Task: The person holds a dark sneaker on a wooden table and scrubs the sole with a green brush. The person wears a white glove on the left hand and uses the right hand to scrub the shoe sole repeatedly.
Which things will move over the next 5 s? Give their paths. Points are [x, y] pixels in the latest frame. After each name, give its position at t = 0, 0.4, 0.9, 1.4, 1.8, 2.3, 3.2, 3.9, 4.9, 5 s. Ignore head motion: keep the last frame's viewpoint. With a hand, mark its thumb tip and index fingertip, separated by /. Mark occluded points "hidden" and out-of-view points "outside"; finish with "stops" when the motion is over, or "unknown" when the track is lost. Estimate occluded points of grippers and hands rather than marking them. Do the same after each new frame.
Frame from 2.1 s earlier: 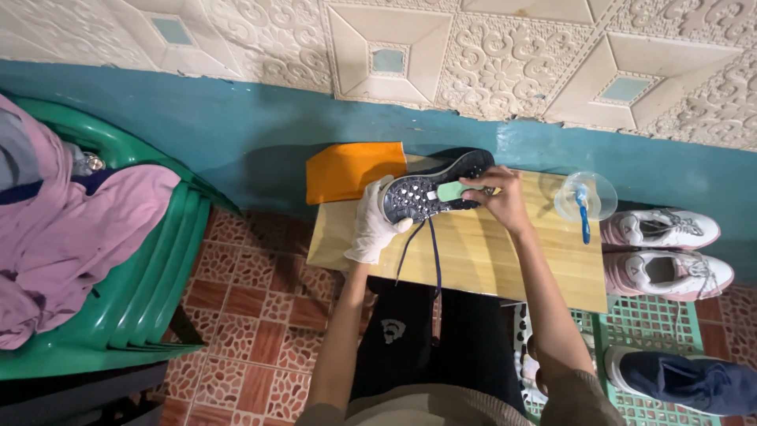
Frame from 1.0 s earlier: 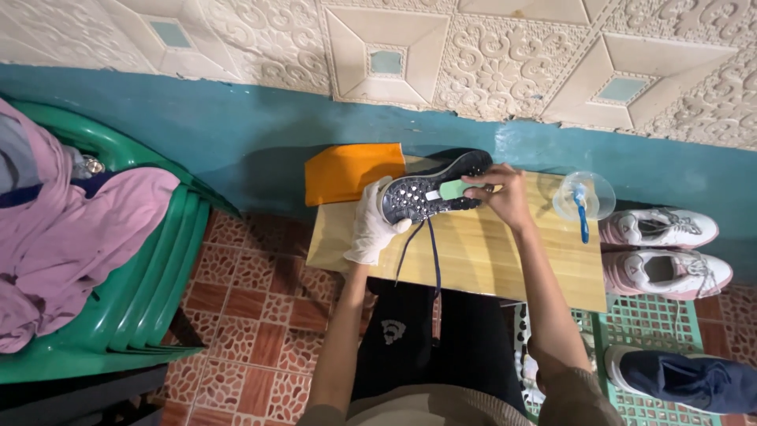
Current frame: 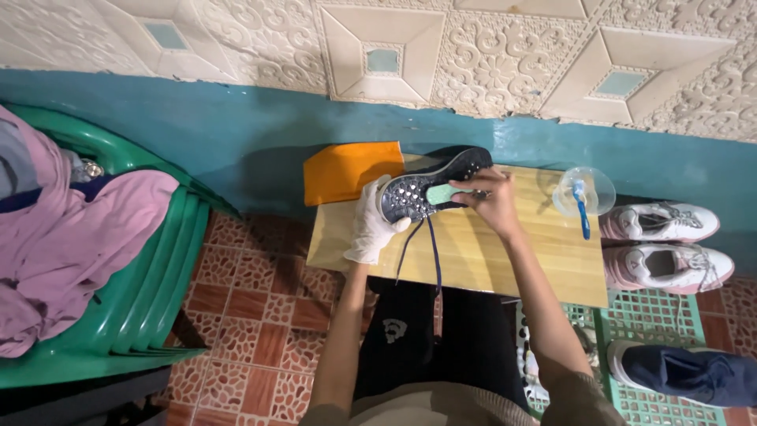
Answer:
green scrub brush: [451, 192] [449, 192] [458, 189] [465, 187] [454, 187] [463, 182] [462, 185] [449, 188] [468, 201] [460, 203]
right hand: [449, 201]/[452, 185] [449, 199]/[450, 186] [457, 196]/[459, 181] [465, 194]/[469, 178] [454, 194]/[459, 180] [463, 188]/[467, 175] [463, 191]/[468, 177] [450, 194]/[454, 181] [470, 219]/[472, 206] [463, 219]/[461, 209]

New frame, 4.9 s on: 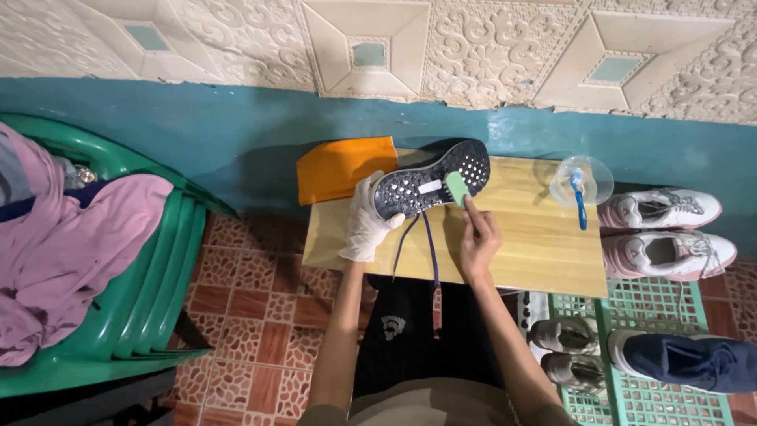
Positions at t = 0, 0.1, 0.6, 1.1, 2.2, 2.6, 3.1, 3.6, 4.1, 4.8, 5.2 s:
green scrub brush: [461, 195] [454, 198] [447, 201] [445, 202] [469, 193] [460, 196] [442, 200] stops
right hand: [465, 214]/[466, 200] [457, 214]/[455, 204] [456, 218]/[451, 218] [452, 219]/[446, 211] [473, 210]/[469, 203] [467, 213]/[463, 205] [444, 215]/[440, 213] stops

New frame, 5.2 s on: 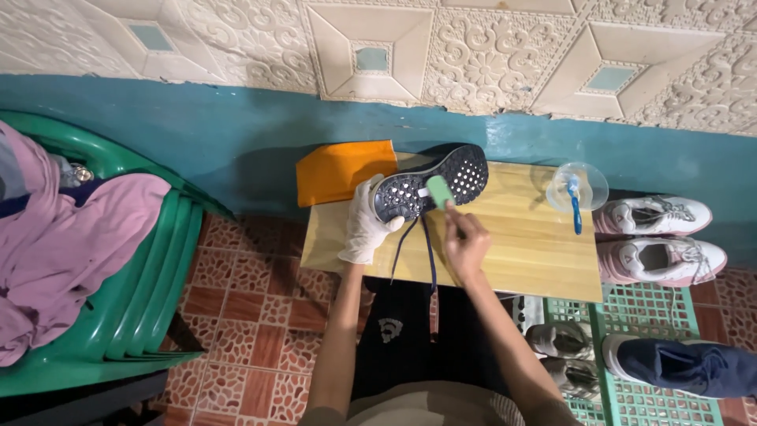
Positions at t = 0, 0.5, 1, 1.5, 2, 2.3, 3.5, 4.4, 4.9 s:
green scrub brush: [444, 199] [438, 205] [445, 194] [447, 192] [434, 201] [434, 201] [441, 202] [430, 202] [425, 207]
right hand: [444, 215]/[440, 211] [439, 219]/[435, 219] [443, 210]/[441, 208] [445, 207]/[442, 202] [437, 213]/[432, 215] [440, 216]/[435, 217] [447, 214]/[441, 212] [437, 216]/[434, 219] [432, 218]/[431, 225]

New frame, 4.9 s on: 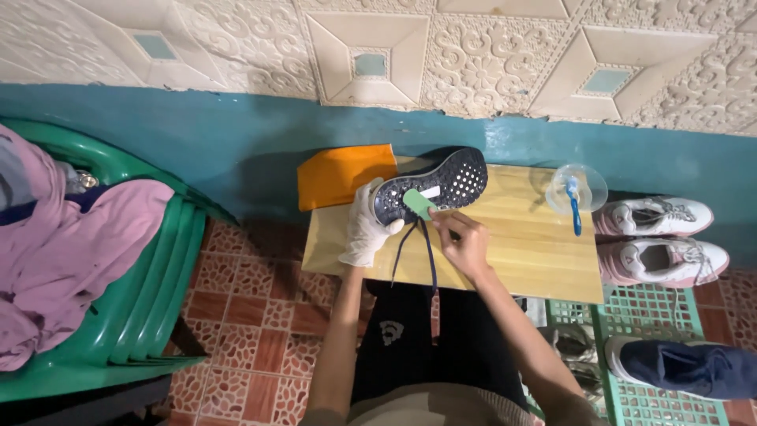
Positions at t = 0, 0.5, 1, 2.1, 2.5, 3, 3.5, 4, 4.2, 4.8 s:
green scrub brush: [425, 209] [418, 205] [425, 206] [432, 197] [428, 202] [421, 202] [442, 193] [416, 201] stops
right hand: [432, 220]/[431, 227] [428, 216]/[422, 216] [431, 217]/[430, 222] [436, 208]/[433, 209] [434, 215]/[430, 213] [429, 216]/[422, 213] [447, 205]/[443, 203] [425, 212]/[422, 214] [428, 215]/[421, 220] [420, 217]/[418, 223]

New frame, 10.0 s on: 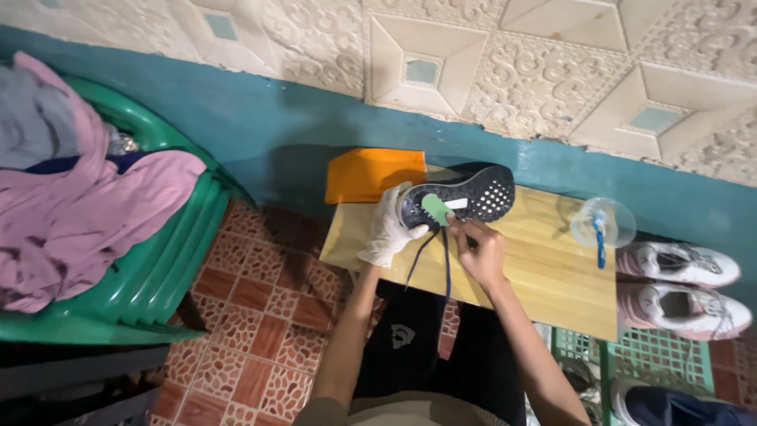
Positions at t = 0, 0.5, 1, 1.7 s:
green scrub brush: [444, 215] [440, 213] [445, 214] [540, 214]
right hand: [450, 226]/[448, 232] [448, 224]/[444, 229] [455, 224]/[453, 231] [539, 231]/[540, 221]

